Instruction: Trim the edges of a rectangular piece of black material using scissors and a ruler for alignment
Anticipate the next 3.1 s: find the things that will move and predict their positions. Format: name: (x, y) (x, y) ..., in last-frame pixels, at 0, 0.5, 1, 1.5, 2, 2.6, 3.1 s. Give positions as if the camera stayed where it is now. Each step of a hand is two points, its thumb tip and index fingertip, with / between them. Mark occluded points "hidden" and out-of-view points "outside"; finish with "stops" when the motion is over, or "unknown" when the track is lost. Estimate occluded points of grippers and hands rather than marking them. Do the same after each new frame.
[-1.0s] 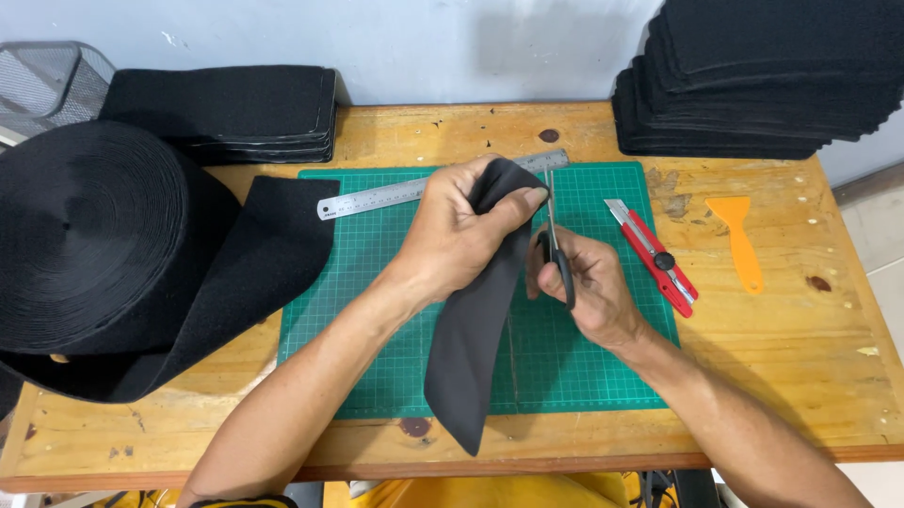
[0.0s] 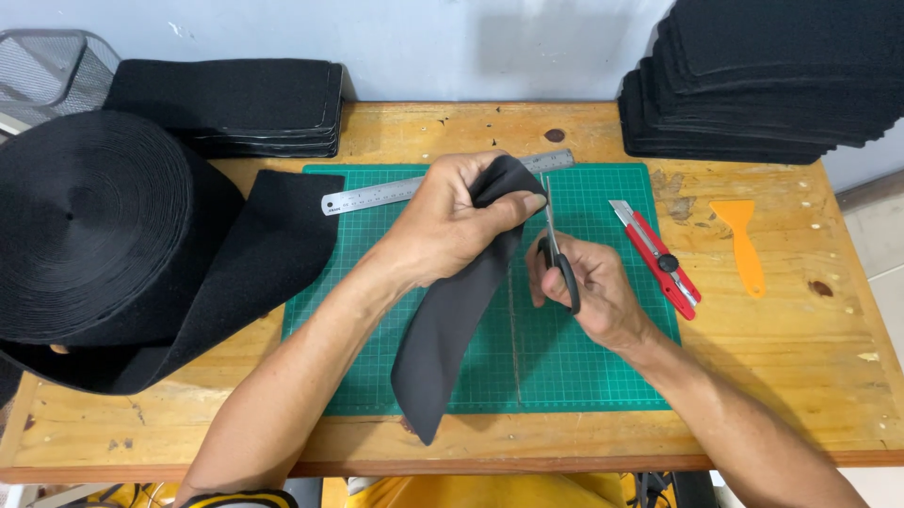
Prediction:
black rectangular fabric piece: (459, 301) (449, 300) (444, 302) (437, 298) (429, 295) (425, 294) (492, 280)
black-handled scissors: (554, 247) (549, 248) (550, 251) (544, 250) (542, 250) (539, 247) (592, 210)
left hand: (531, 194)/(520, 211) (526, 199)/(514, 211) (533, 207)/(521, 219) (523, 208)/(514, 219) (521, 209)/(513, 218) (514, 207)/(501, 215) (546, 188)/(508, 200)
right hand: (543, 274)/(542, 294) (539, 276)/(541, 296) (539, 281)/(536, 296) (536, 277)/(537, 299) (532, 279)/(536, 301) (525, 273)/(541, 299) (582, 235)/(571, 262)

